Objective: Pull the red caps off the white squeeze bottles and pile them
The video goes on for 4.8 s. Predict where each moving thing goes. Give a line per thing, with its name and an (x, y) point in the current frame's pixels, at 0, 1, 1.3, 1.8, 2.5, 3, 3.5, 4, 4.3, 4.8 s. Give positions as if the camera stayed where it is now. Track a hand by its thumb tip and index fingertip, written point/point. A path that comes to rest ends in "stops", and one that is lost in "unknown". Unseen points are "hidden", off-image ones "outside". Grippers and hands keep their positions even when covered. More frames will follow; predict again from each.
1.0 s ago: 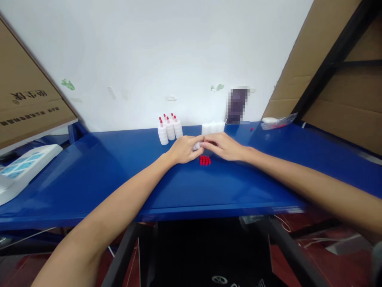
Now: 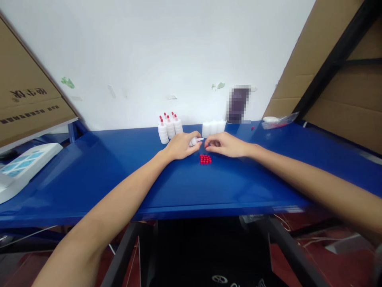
small red cap: (207, 149) (208, 154) (209, 156) (209, 156) hidden hidden hidden hidden hidden hidden
right hand: (206, 150)/(206, 150) (212, 155)/(209, 158) (212, 156)/(210, 159) (212, 158)/(211, 159) (212, 161)/(210, 159) (212, 162)/(209, 158) (212, 160)/(209, 158) (212, 161)/(209, 158) (212, 166)/(209, 159) (212, 159)/(211, 159)

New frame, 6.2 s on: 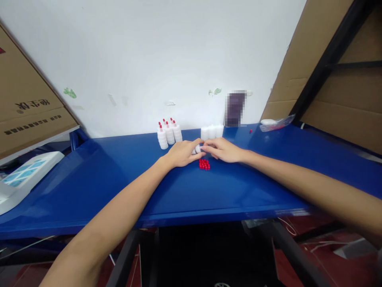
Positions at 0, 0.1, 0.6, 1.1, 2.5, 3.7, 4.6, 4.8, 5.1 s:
white nozzle top: (198, 148) (200, 144) (204, 144) (204, 143) hidden (205, 144) stops
white nozzle top: hidden hidden hidden (191, 145) (198, 149) (194, 148) stops
small red cap: hidden hidden (195, 138) (198, 143) (203, 145) hidden (207, 157) stops
left hand: (205, 154)/(203, 145) (205, 150)/(203, 140) (194, 139)/(193, 146) (198, 144)/(195, 149) (203, 149)/(202, 152) (196, 151)/(197, 151) stops
right hand: (201, 148)/(208, 154) (204, 142)/(211, 150) (207, 143)/(214, 146) (206, 144)/(209, 146) (203, 145)/(210, 152) (208, 144)/(217, 150) (207, 157)/(220, 160) (207, 157)/(218, 161) (208, 156)/(216, 160)

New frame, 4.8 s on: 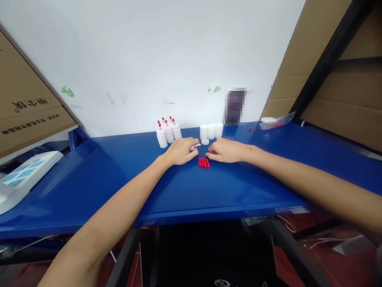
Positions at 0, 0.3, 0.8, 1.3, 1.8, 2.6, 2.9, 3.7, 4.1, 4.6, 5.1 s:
white nozzle top: (193, 147) (193, 148) (193, 147) (194, 147) (195, 146) (204, 138) (205, 136) (205, 137) (205, 138) hidden hidden
left hand: (196, 150)/(197, 150) (196, 150)/(197, 150) (196, 150)/(197, 150) (198, 150)/(201, 146) (200, 149)/(201, 144) (200, 147)/(201, 132) (200, 147)/(201, 133) (200, 147)/(202, 136) (199, 148)/(202, 137) (198, 148)/(205, 139) (199, 143)/(196, 146)
right hand: (207, 156)/(218, 160) (207, 155)/(216, 159) (207, 156)/(213, 160) (210, 146)/(212, 151) (208, 149)/(204, 145) (212, 139)/(204, 137) (213, 137)/(205, 132) (211, 138)/(203, 131) (211, 135)/(205, 133) (198, 143)/(206, 149) (198, 142)/(206, 150)

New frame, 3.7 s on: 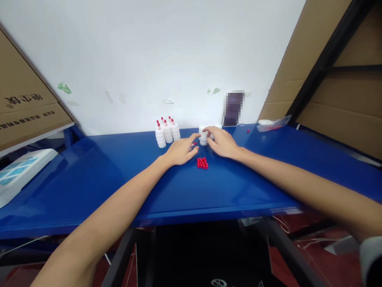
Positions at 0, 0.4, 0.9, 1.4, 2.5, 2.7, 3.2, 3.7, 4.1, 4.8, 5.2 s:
left hand: (198, 148)/(200, 137) (198, 148)/(200, 137) (197, 149)/(203, 139) (197, 144)/(195, 147) (202, 149)/(200, 149) (202, 150)/(200, 150) (201, 148)/(200, 146) (202, 149)/(200, 147) (203, 150)/(201, 148) (203, 149)/(200, 149) (197, 146)/(200, 146)
right hand: (210, 138)/(202, 132) (209, 136)/(204, 133) (197, 143)/(204, 150) (197, 142)/(204, 150) (199, 143)/(205, 150) (199, 146)/(208, 152) (199, 144)/(206, 149) (199, 144)/(204, 149) (200, 143)/(207, 151) (201, 141)/(208, 150) (202, 144)/(212, 152)

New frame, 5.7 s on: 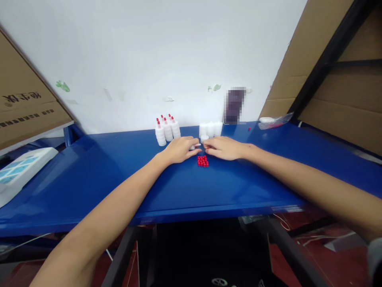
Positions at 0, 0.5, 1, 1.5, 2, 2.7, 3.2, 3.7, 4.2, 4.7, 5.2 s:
white nozzle top: (193, 147) (193, 147) (194, 147) (193, 148) (194, 147) (197, 145) (205, 132) stops
small red cap: hidden hidden hidden hidden hidden hidden (194, 142) (198, 143) (202, 137) (203, 141) (204, 146)
left hand: (201, 151)/(195, 150) (202, 152)/(195, 150) (202, 152)/(196, 150) (203, 153)/(195, 151) (197, 150)/(197, 151) (202, 149)/(205, 138) (194, 144)/(194, 147) (199, 146)/(201, 144) (202, 145)/(203, 139) (201, 145)/(202, 146) (193, 143)/(203, 135)
right hand: (207, 151)/(211, 152) (208, 154)/(210, 154) (207, 155)/(209, 156) (210, 157)/(209, 158) (210, 154)/(207, 157) (202, 143)/(203, 146) (212, 128)/(210, 128) (211, 132)/(209, 131) (205, 141)/(204, 142) (202, 144)/(208, 148) (205, 142)/(214, 150)

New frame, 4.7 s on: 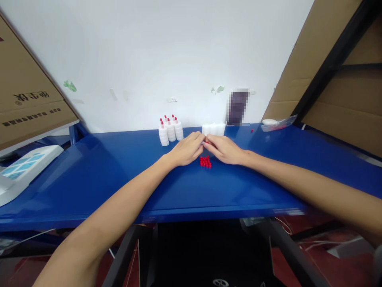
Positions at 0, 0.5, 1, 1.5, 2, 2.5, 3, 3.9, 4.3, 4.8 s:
white nozzle top: (200, 143) (199, 144) (198, 145) (199, 145) (199, 145) (199, 145) (199, 145) (207, 130) stops
small red cap: (206, 142) (207, 147) (208, 151) (208, 155) stops
left hand: (203, 146)/(204, 146) (196, 143)/(205, 136) (198, 146)/(205, 141) (198, 146)/(205, 142) (198, 147)/(206, 142) (198, 148)/(205, 142) (197, 147)/(204, 142) (200, 144)/(201, 144) (201, 143)/(198, 150) (201, 143)/(198, 147)
right hand: (204, 145)/(211, 149) (208, 143)/(216, 151) (206, 143)/(214, 151) (207, 152)/(214, 154) (207, 151)/(211, 152) (207, 152)/(208, 155) (207, 154)/(208, 157) (217, 131)/(213, 130) (214, 133)/(208, 128) (215, 134)/(205, 124)

